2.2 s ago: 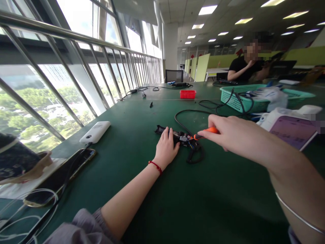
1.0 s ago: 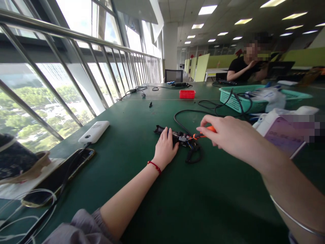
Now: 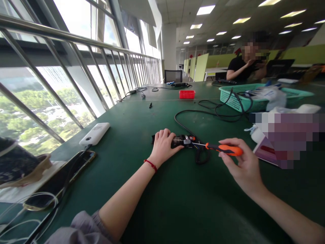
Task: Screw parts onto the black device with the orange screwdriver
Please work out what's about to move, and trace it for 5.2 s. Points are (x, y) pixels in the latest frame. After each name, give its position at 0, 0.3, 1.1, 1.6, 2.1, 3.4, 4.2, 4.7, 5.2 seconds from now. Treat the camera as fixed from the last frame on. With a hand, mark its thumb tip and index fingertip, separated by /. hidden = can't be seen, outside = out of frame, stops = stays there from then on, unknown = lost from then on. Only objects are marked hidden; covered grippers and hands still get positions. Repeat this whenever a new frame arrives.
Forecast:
orange screwdriver: (219, 148) (226, 155) (218, 158) (219, 155) (220, 164) (199, 183) (214, 150) (210, 153) (209, 153)
black corded device: (177, 141) (176, 141) (176, 141) (176, 143) (178, 144) (102, 137) (184, 145) (188, 138) (188, 138)
left hand: (183, 147)/(175, 138) (184, 148)/(176, 140) (184, 149)/(176, 140) (183, 150)/(177, 140) (180, 149)/(179, 138) (107, 140)/(101, 136) (175, 148)/(174, 145) (152, 141)/(151, 134) (119, 144)/(125, 142)
right hand: (220, 153)/(220, 146) (222, 153)/(216, 155) (214, 159)/(212, 150) (215, 159)/(218, 145) (211, 163)/(210, 154) (198, 189)/(188, 185) (208, 158)/(206, 146) (203, 161)/(201, 148) (204, 163)/(200, 149)

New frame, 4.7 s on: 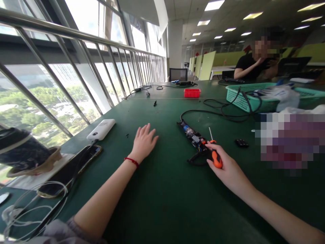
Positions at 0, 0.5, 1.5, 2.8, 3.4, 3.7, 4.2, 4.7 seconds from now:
orange screwdriver: (215, 152) (214, 152) (211, 153) (205, 159) stops
black corded device: (192, 136) (192, 136) (189, 137) (186, 138) stops
left hand: (156, 138)/(155, 131) (123, 140)/(129, 137) (174, 149)/(177, 150) (184, 147)/(186, 148) (183, 148)/(185, 149) (179, 146)/(180, 147) (170, 151)/(172, 152) (180, 140)/(181, 142)
right hand: (207, 160)/(206, 146) (208, 162)/(204, 147) (206, 163)/(201, 150) (204, 171)/(194, 157) stops

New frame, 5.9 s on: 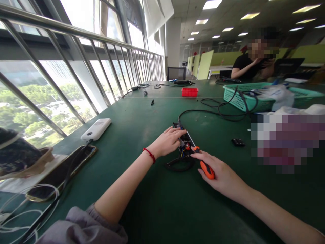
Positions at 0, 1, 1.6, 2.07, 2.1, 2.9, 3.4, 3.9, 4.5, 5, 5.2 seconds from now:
orange screwdriver: (202, 160) (214, 158) (211, 157) (208, 158) (209, 158) (210, 154) (210, 153) (208, 160) (206, 160) (206, 158) (206, 162)
black corded device: (183, 139) (173, 137) stops
left hand: (178, 140)/(188, 134) (178, 144)/(174, 134) (178, 144)/(174, 135) (179, 144)/(176, 135) (179, 144)/(176, 135) (178, 144)/(176, 135) (181, 143)/(175, 136) (184, 144)/(177, 136) stops
right hand: (201, 171)/(191, 157) (212, 161)/(212, 157) (210, 160)/(209, 156) (212, 162)/(206, 156) (212, 162)/(208, 155) (215, 162)/(220, 150) (215, 163)/(220, 150) (212, 167)/(214, 156) (209, 167)/(212, 156) (210, 167)/(215, 157) (207, 168)/(207, 161)

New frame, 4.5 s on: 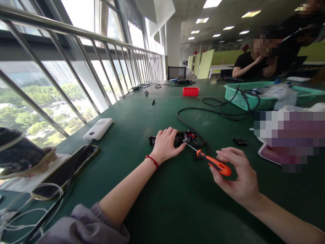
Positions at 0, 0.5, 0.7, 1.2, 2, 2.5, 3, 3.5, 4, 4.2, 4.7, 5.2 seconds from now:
right hand: (212, 166)/(215, 155) (213, 166)/(218, 156) (210, 167)/(210, 160) (212, 164)/(213, 156) (213, 167)/(212, 158) (213, 166)/(213, 156) (215, 164)/(220, 151) (215, 164)/(219, 153) (214, 165)/(216, 155) (214, 164)/(218, 152) (214, 164)/(218, 152) (214, 165)/(214, 156)

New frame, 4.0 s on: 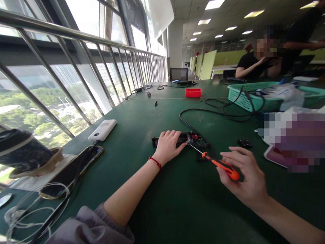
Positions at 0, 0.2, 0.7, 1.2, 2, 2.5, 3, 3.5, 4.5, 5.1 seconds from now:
orange screwdriver: (215, 163) (215, 159) (214, 156) (215, 162) (214, 162) (216, 157) (207, 156) (226, 143) (224, 149) (217, 153)
left hand: (186, 143)/(181, 136) (187, 143)/(181, 136) (187, 145)/(181, 136) (183, 146)/(181, 136) (183, 144)/(183, 130) (183, 143)/(183, 131) (177, 140)/(182, 132) (178, 140)/(181, 132) (178, 140)/(182, 132) (182, 142)/(182, 135)
right hand: (219, 167)/(222, 157) (219, 166)/(223, 154) (219, 167)/(224, 154) (219, 167)/(219, 158) (217, 166)/(220, 157) (218, 162)/(219, 152) (216, 159)/(214, 153) (235, 145)/(233, 140) (230, 151)/(230, 142) (221, 162)/(221, 153)

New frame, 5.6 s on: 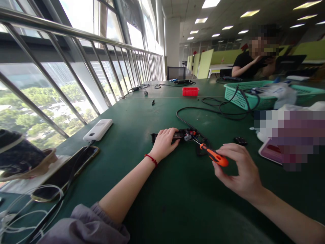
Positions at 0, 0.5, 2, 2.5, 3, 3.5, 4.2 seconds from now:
right hand: (214, 163)/(215, 154) (212, 162)/(211, 154) (213, 160)/(215, 150) (211, 161)/(212, 155) (215, 159)/(215, 150) (215, 158)/(218, 148) (216, 158)/(219, 148)

